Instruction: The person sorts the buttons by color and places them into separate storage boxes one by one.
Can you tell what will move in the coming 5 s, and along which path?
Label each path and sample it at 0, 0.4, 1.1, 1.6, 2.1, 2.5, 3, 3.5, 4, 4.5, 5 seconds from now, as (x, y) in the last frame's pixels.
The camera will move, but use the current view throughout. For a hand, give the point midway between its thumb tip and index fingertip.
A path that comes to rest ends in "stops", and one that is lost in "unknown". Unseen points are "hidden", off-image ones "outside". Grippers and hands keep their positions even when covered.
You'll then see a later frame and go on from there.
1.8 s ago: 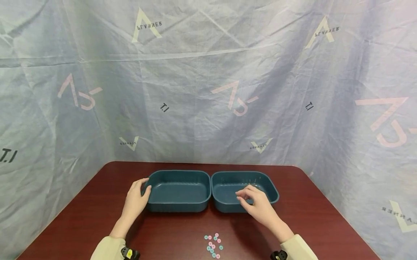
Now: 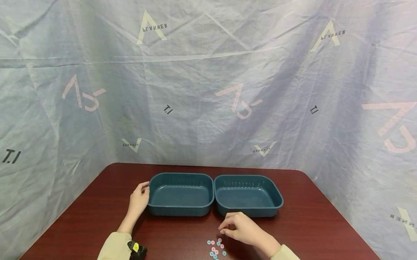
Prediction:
pink button: (220, 240) (220, 240) (220, 240) (222, 240) (224, 239) (223, 232) (218, 222) (213, 210) (206, 202) (199, 197) (193, 195)
right hand: (220, 232) (220, 237) (221, 241) (222, 240) (224, 238) (224, 232) (219, 221) (213, 210) (206, 202) (200, 197) (194, 196)

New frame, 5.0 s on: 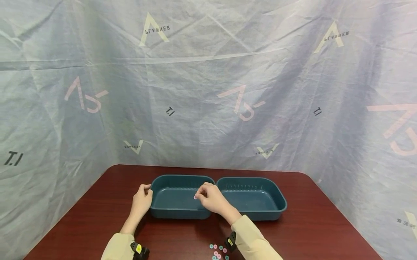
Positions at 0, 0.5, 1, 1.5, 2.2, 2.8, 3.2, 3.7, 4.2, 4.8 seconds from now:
pink button: (195, 197) (193, 196) (194, 195) (194, 206) stops
right hand: (196, 198) (194, 195) (195, 194) (195, 194) (195, 195) (202, 195) (205, 200) (205, 208) (208, 219) (211, 225)

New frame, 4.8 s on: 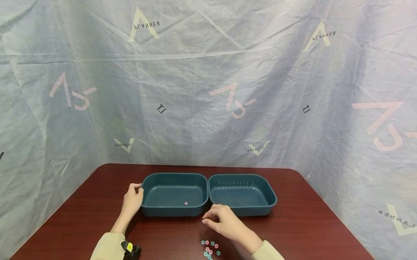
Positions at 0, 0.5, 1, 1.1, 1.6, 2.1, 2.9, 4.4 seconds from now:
pink button: (207, 242) (207, 242) (207, 242) (207, 242) (207, 242) (207, 243) (207, 243) (203, 227)
right hand: (203, 222) (205, 226) (205, 231) (205, 232) (208, 239) (207, 242) (205, 244) (202, 228)

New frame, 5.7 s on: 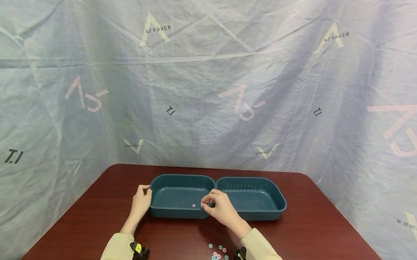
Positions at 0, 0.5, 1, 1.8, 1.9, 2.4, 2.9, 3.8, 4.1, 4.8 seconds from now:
pink button: (202, 204) (200, 201) (196, 200) (192, 198) (191, 198) (188, 198) (189, 204) stops
right hand: (201, 206) (200, 203) (195, 201) (191, 199) (190, 199) (188, 198) (189, 197) (199, 200) (202, 202) (210, 211)

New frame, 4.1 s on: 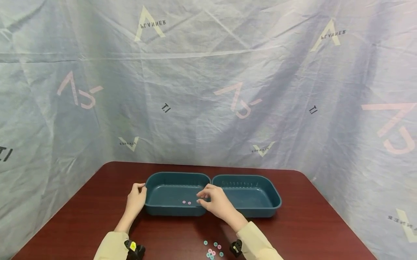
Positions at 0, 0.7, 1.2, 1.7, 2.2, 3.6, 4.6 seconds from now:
right hand: (197, 201) (206, 209) (210, 214) (214, 221) (216, 225) (220, 236) (219, 248)

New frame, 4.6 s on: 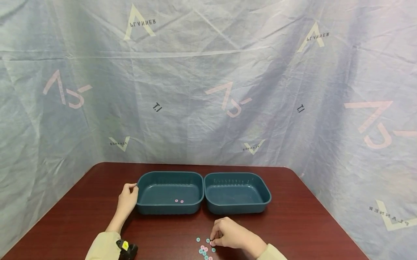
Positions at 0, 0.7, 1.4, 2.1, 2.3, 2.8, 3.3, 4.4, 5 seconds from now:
pink button: (212, 244) (212, 245) (212, 243) (213, 234) (211, 226) (206, 207) (199, 194) (186, 188) (186, 187)
right hand: (211, 244) (211, 244) (212, 243) (213, 234) (212, 226) (206, 207) (200, 195) (188, 188) (186, 186)

